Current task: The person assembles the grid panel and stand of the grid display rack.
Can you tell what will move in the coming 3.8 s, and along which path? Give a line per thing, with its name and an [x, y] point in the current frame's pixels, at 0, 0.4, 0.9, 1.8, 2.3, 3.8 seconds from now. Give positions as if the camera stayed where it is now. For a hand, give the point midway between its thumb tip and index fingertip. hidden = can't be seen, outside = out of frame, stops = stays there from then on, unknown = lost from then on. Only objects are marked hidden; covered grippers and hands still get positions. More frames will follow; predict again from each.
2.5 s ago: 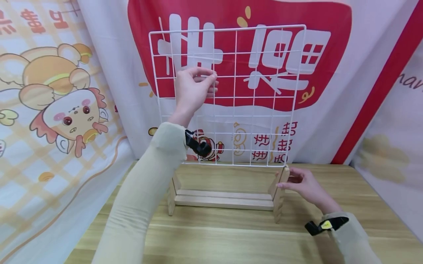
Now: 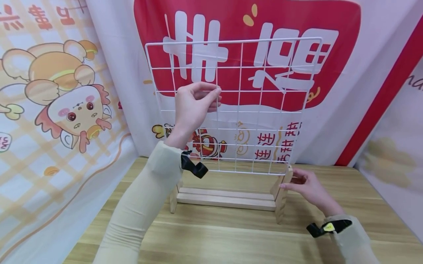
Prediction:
white wire grid panel: [229, 116] [229, 119] [229, 121] [230, 132] [230, 137] [231, 141]
left hand: [215, 88] [217, 92] [215, 95] [218, 106] [218, 113] [196, 123]
right hand: [278, 178] [278, 178] [277, 178] [278, 178] [279, 178] [296, 132]

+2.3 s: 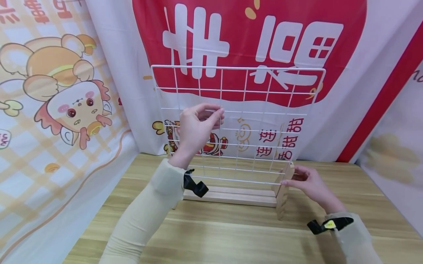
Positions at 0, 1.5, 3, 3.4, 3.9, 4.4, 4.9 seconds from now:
white wire grid panel: [231, 134] [232, 138] [231, 141] [230, 143] [230, 145] stops
left hand: [219, 110] [197, 120] [161, 121] [161, 125] [162, 127] stops
right hand: [280, 175] [299, 129] [297, 133] [294, 136] [293, 138] [292, 140] [293, 141]

